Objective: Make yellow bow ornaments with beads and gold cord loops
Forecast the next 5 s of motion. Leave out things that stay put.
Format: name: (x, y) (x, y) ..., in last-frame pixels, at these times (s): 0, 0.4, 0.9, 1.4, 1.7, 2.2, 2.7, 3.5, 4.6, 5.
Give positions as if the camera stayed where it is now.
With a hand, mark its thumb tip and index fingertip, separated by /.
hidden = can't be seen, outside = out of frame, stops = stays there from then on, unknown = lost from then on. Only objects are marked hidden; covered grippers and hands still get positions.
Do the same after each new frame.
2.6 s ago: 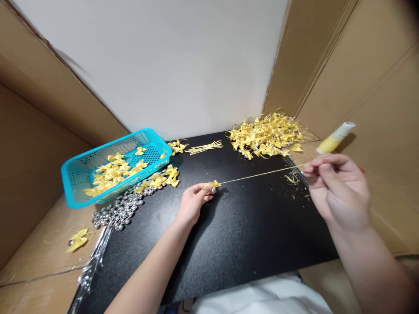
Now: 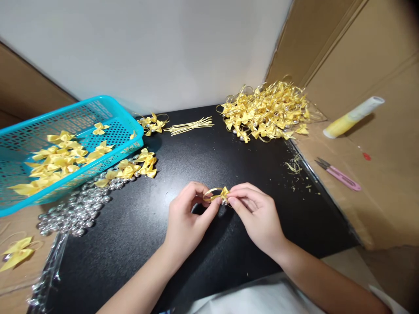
left hand: (219, 201)/(212, 201) (218, 199)/(216, 203) (217, 201)/(218, 202) (217, 201)/(219, 202) (219, 200)/(221, 203) (219, 197)/(217, 197) (220, 197)/(220, 195) (223, 205)/(221, 194) (221, 199)/(213, 199) (222, 201)/(216, 206)

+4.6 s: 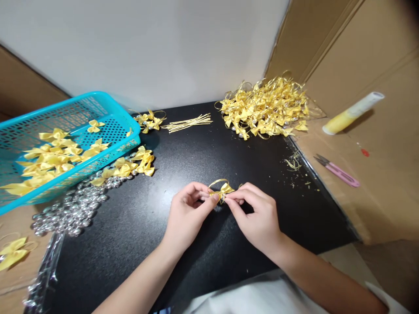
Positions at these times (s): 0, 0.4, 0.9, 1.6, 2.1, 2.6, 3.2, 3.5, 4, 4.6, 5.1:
left hand: (220, 196)/(212, 197) (221, 199)/(215, 204) (220, 198)/(216, 203) (222, 198)/(218, 202) (219, 196)/(218, 202) (218, 198)/(219, 201) (218, 196)/(219, 203) (219, 201)/(215, 208) (217, 199)/(214, 208) (218, 198)/(216, 208) (218, 197)/(219, 206)
right hand: (231, 197)/(227, 203) (233, 195)/(231, 202) (230, 196)/(227, 198) (229, 197)/(228, 203) (229, 199)/(228, 205) (229, 199)/(227, 206) (227, 199)/(227, 205) (225, 201)/(223, 206) stops

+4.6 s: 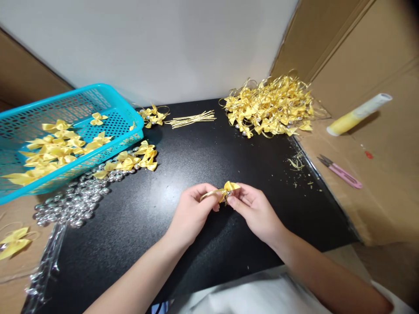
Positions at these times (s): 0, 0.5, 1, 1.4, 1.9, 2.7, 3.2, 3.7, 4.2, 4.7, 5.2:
left hand: (221, 194)/(218, 204) (221, 194)/(222, 202) (224, 194)/(221, 202) (222, 194)/(220, 203) (223, 195)/(220, 205) (224, 195)/(220, 203) (221, 193)/(218, 203) (223, 195)/(220, 204) (220, 192)/(220, 202) (225, 192)/(225, 191) (223, 193)/(224, 193)

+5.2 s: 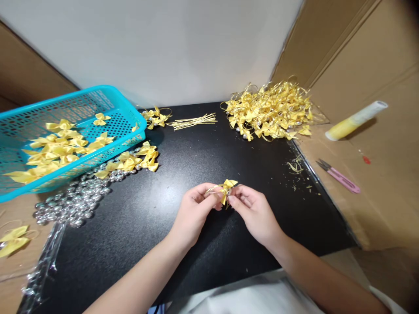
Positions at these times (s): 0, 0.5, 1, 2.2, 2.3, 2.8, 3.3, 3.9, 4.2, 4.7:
left hand: (223, 195)/(225, 194) (225, 194)/(224, 196) (224, 195)/(223, 197) (223, 194)/(219, 190) (225, 194)/(220, 190) (227, 196)/(220, 192) (222, 192)/(218, 193) (223, 194)/(217, 200) (223, 195)/(220, 200) (223, 197)/(221, 202)
right hand: (227, 197)/(227, 201) (227, 197)/(229, 202) (227, 196)/(228, 201) (234, 193)/(234, 201) (234, 192)/(235, 201) (234, 194)/(237, 202) (234, 196)/(236, 204) (234, 196)/(236, 204) (234, 195)/(237, 204) (233, 195)/(234, 202)

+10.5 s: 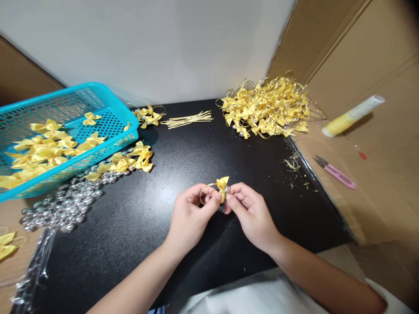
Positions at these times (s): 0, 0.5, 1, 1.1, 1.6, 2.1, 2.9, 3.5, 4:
yellow bow with silver bead and gold loop: (223, 188) (225, 185) (222, 190) (222, 191) (208, 182) (212, 183) (209, 184) stops
needle with yellow thread: (227, 197) (229, 195) (227, 196) (227, 197) (235, 192) (210, 191) (255, 181) (347, 142) (360, 139)
left hand: (221, 194)/(218, 203) (225, 195)/(222, 196) (225, 197)/(221, 205) (224, 198)/(222, 204) (209, 189)/(208, 193) (212, 193)/(211, 198) (209, 189)/(206, 194) stops
right hand: (227, 195)/(228, 203) (227, 193)/(229, 200) (228, 196)/(226, 204) (228, 196)/(226, 204) (238, 193)/(236, 196) (215, 191)/(212, 193) (272, 173)/(269, 170) (409, 106)/(382, 105) (414, 116)/outside

